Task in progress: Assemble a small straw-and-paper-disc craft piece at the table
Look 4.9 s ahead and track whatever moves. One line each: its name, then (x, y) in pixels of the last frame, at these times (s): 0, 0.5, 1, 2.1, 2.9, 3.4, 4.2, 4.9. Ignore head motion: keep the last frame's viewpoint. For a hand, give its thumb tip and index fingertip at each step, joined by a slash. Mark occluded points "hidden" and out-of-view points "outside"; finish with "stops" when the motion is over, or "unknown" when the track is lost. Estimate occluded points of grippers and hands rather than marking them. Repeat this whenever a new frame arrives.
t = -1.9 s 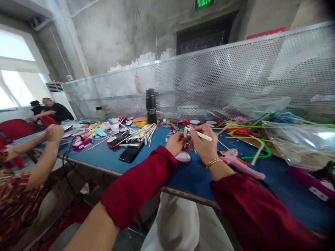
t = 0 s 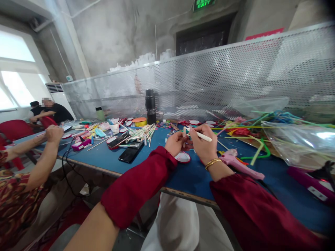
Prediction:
white marker pen: (201, 135) (200, 135) (197, 135) (196, 139) stops

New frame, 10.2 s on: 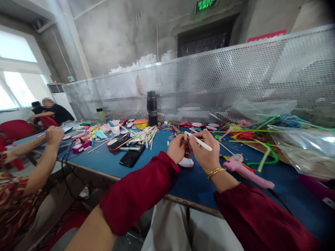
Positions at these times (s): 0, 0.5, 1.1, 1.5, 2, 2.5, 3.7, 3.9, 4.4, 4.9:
white marker pen: (200, 142) (199, 143) (199, 142) (199, 143) (199, 142) (201, 143) (199, 143) (198, 143) (207, 139) (205, 139)
right hand: (191, 136)/(193, 139) (189, 137)/(192, 139) (190, 137)/(192, 139) (190, 137)/(192, 139) (191, 137)/(192, 139) (191, 136)/(194, 138) (190, 137)/(192, 140) (189, 138)/(191, 140) (197, 132)/(197, 132) unknown

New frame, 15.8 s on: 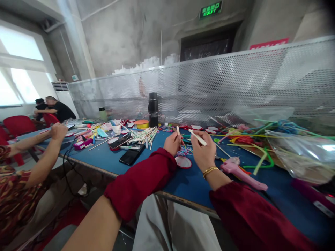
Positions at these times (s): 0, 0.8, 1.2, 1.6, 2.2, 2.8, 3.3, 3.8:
short white straw piece: (178, 131) (184, 137) (185, 139) stops
left hand: (182, 136)/(182, 140) (189, 141)/(189, 146) (189, 143)/(190, 147) stops
right hand: (194, 135)/(193, 134) (199, 134)/(200, 136) (198, 135)/(198, 139) stops

